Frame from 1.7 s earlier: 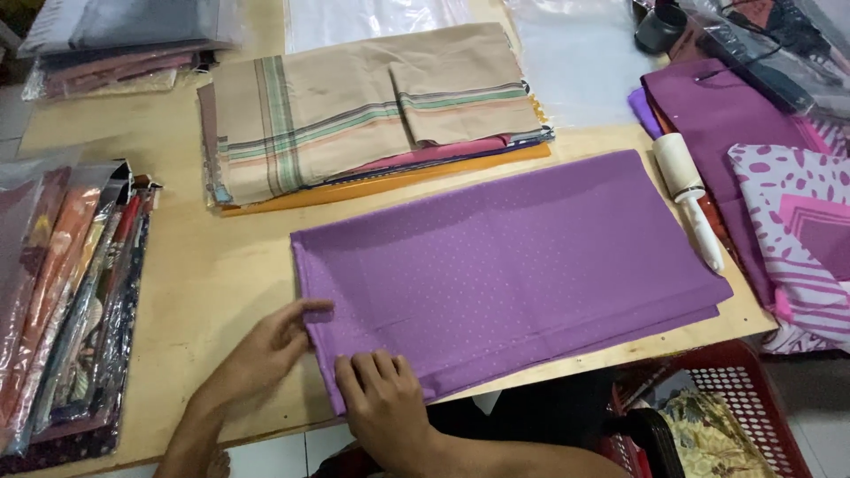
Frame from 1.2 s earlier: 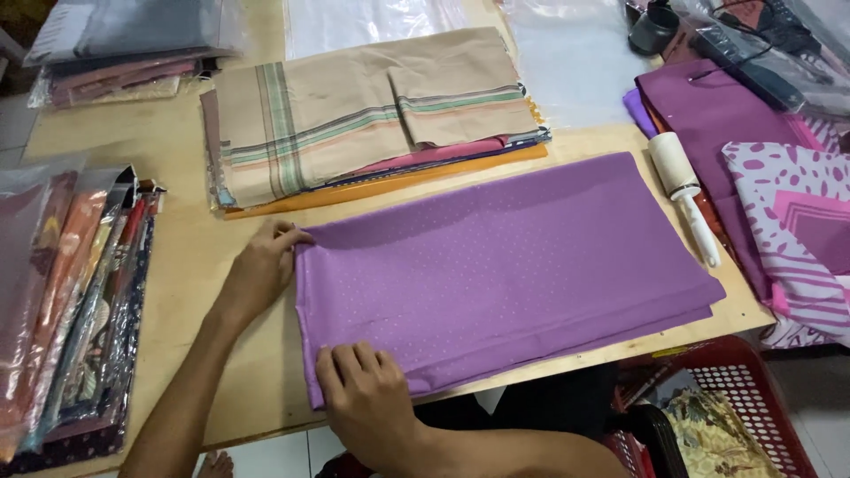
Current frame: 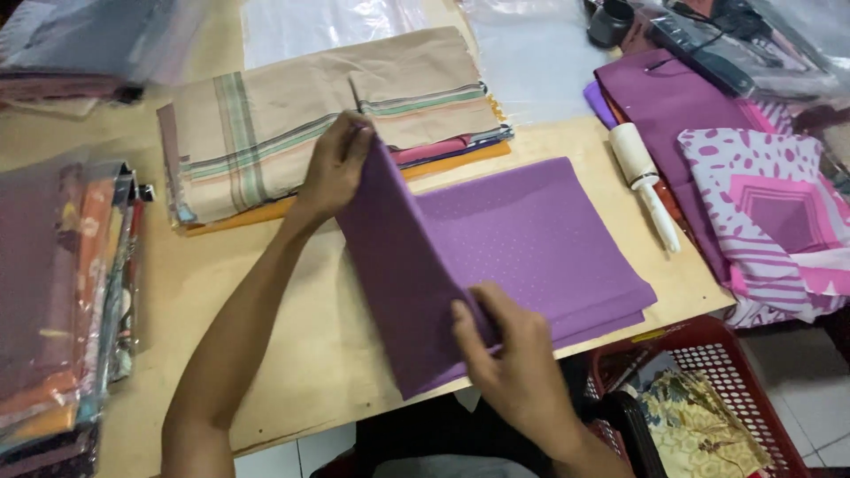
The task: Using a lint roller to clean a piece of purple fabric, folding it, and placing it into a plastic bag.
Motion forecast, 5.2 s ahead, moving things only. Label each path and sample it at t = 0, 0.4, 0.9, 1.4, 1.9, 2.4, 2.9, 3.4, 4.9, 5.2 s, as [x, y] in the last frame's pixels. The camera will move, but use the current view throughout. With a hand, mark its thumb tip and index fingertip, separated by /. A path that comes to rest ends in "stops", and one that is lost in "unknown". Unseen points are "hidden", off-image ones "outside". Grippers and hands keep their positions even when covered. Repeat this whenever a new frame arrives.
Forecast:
purple dotted fabric: [491, 266] [508, 267] [519, 269] [524, 268] [519, 272] [522, 263] [524, 262] [529, 263] [455, 275] [456, 277]
left hand: [369, 127]/[372, 134] [509, 115]/[507, 122] [563, 148]/[562, 149] [576, 157]/[570, 157] [573, 160]/[569, 150] [495, 248]/[490, 209] [479, 241]/[466, 200] [431, 207]/[402, 178] [451, 344]/[448, 279] [452, 348]/[459, 290]
right hand: [454, 314]/[458, 327] [598, 290]/[588, 306] [618, 287]/[610, 296] [629, 287]/[624, 291] [623, 284]/[646, 277] [523, 245]/[531, 208] [544, 265]/[555, 232] [457, 383]/[462, 310] [471, 294]/[474, 248] [492, 288]/[505, 244]

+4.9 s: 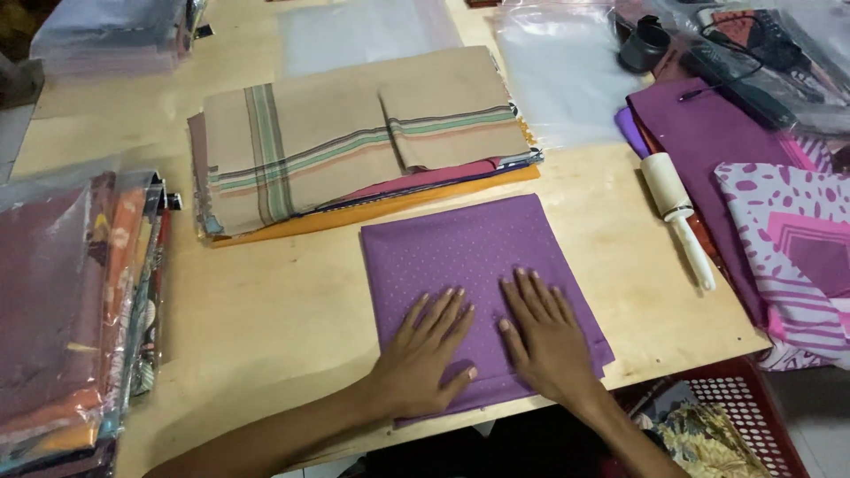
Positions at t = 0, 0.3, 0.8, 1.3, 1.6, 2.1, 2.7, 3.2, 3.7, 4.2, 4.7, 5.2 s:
white lint roller: [676, 214] [676, 214] [676, 214] [632, 211] [574, 254] [499, 314] [512, 200] [441, 298] [421, 216] [444, 282] [526, 240] [435, 297]
left hand: [476, 374]/[476, 306] [479, 379]/[486, 318] [509, 398]/[537, 360] [545, 395]/[576, 354] [537, 399]/[567, 361] [535, 393]/[561, 364] [534, 393]/[569, 363] [501, 403]/[540, 369] [501, 404]/[537, 369] [414, 289]/[398, 245] [418, 289]/[395, 240] [398, 270]/[388, 227]
right hand: [499, 323]/[503, 275] [520, 317]/[534, 271] [676, 267]/[713, 244] [651, 259]/[655, 257] [589, 300]/[572, 284] [530, 336]/[510, 310] [531, 217]/[518, 194] [473, 302]/[446, 283] [440, 230]/[427, 209] [453, 312]/[455, 293] [525, 267]/[535, 251] [439, 324]/[443, 307]

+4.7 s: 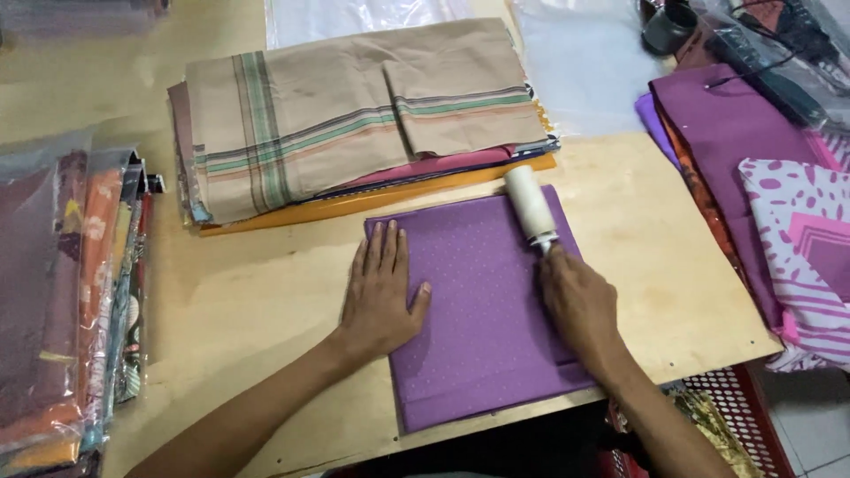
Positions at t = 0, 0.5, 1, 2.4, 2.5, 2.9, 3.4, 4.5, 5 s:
white lint roller: [542, 238] [447, 300] [493, 268] [463, 342] [485, 328] [585, 297] [540, 364] [598, 354] [547, 370]
left hand: [428, 290]/[403, 236] [411, 274]/[401, 226] [443, 285]/[411, 231] [446, 370]/[412, 289] [445, 372]/[415, 289] [438, 380]/[417, 301] [456, 405]/[443, 317] [461, 407]/[447, 307] [461, 410]/[437, 298]
right hand: [540, 267]/[550, 250] [452, 329]/[455, 311] [496, 298]/[500, 286] [468, 373]/[477, 363] [494, 359]/[495, 354] [581, 327]/[594, 326] [532, 397]/[547, 390] [593, 382]/[606, 373] [543, 401]/[554, 384]

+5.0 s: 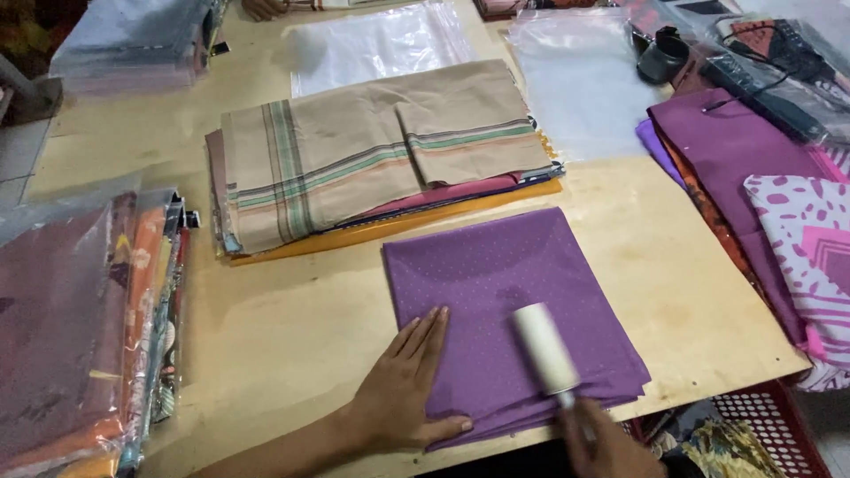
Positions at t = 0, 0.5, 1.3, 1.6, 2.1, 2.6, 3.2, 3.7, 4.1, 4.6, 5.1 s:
white lint roller: [562, 389] [495, 421] [500, 416] [583, 379] [513, 411] [633, 359] [524, 390] [523, 393] [599, 361] [509, 409] [629, 355]
left hand: [475, 426]/[447, 315] [475, 429]/[448, 314] [475, 430]/[447, 314] [475, 427]/[449, 318] [476, 429]/[448, 316] [473, 425]/[460, 328] [474, 429]/[446, 316] stops
right hand: [559, 421]/[570, 404] [513, 438]/[511, 429] [521, 444]/[518, 417] [576, 408]/[585, 391] [529, 436]/[534, 411] [631, 384]/[639, 381] [526, 422]/[537, 417] [532, 427]/[540, 409] [594, 389]/[602, 386] [524, 436]/[528, 414] [620, 383]/[630, 379]

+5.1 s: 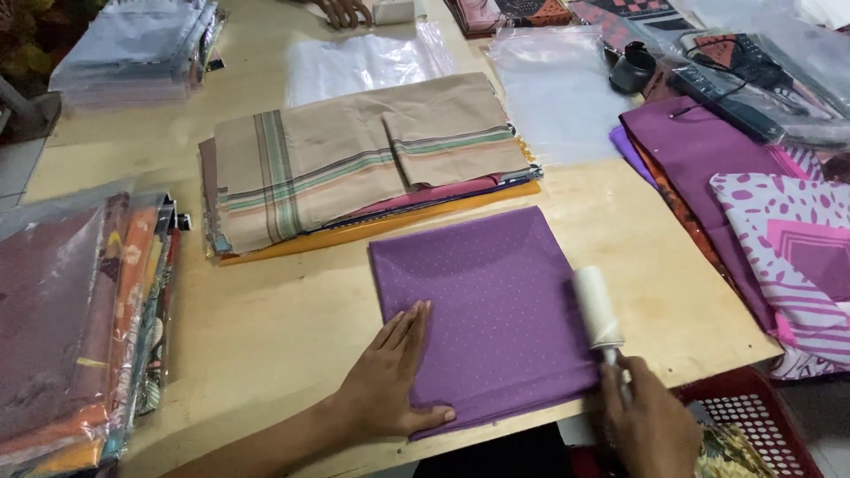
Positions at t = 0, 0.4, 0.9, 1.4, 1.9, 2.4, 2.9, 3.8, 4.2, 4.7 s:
white lint roller: [608, 345] [510, 386] [615, 284] [572, 306] [557, 226] [513, 296] [484, 239] [449, 249] [460, 281] [445, 272]
left hand: [458, 419]/[429, 305] [458, 417]/[431, 305] [468, 407]/[461, 325] [577, 401]/[602, 355] [573, 399]/[608, 363] [573, 403]/[607, 368] [574, 402]/[609, 363] [570, 388]/[607, 367] [564, 391]/[607, 370] [562, 394]/[609, 369]
right hand: [600, 371]/[611, 369] [517, 414]/[523, 400] [620, 315]/[621, 300] [596, 325]/[576, 298] [573, 236]/[559, 226] [523, 280]/[532, 302] [498, 246]/[485, 235] [465, 257]/[449, 243] [477, 287]/[459, 275] [461, 275]/[445, 266]

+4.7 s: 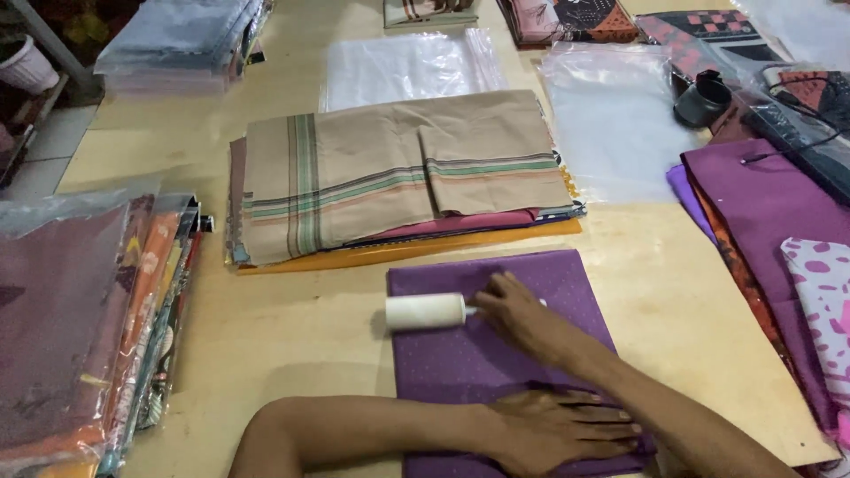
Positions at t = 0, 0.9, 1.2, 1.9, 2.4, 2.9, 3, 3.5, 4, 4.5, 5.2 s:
white lint roller: [465, 311] [472, 362] [464, 283] [470, 361] [466, 262] [476, 342] [473, 312] [477, 306] [486, 323] [579, 293] [559, 320]
left hand: [577, 465]/[634, 449] [499, 466]/[535, 430] [497, 464]/[538, 427] [499, 463]/[537, 432] [500, 464]/[538, 429] [499, 464]/[537, 429] [499, 464]/[537, 428] [485, 419]/[501, 404] [446, 339]/[428, 281] [443, 343]/[427, 288] [439, 342]/[427, 284]
right hand: [481, 318]/[466, 304] [489, 368]/[470, 352] [480, 296]/[467, 278] [487, 371]/[468, 349] [485, 279]/[472, 258] [498, 357]/[475, 332] [494, 327]/[472, 305] [490, 327]/[489, 313] [491, 348]/[492, 322] [571, 318]/[583, 312] [558, 346]/[569, 335]

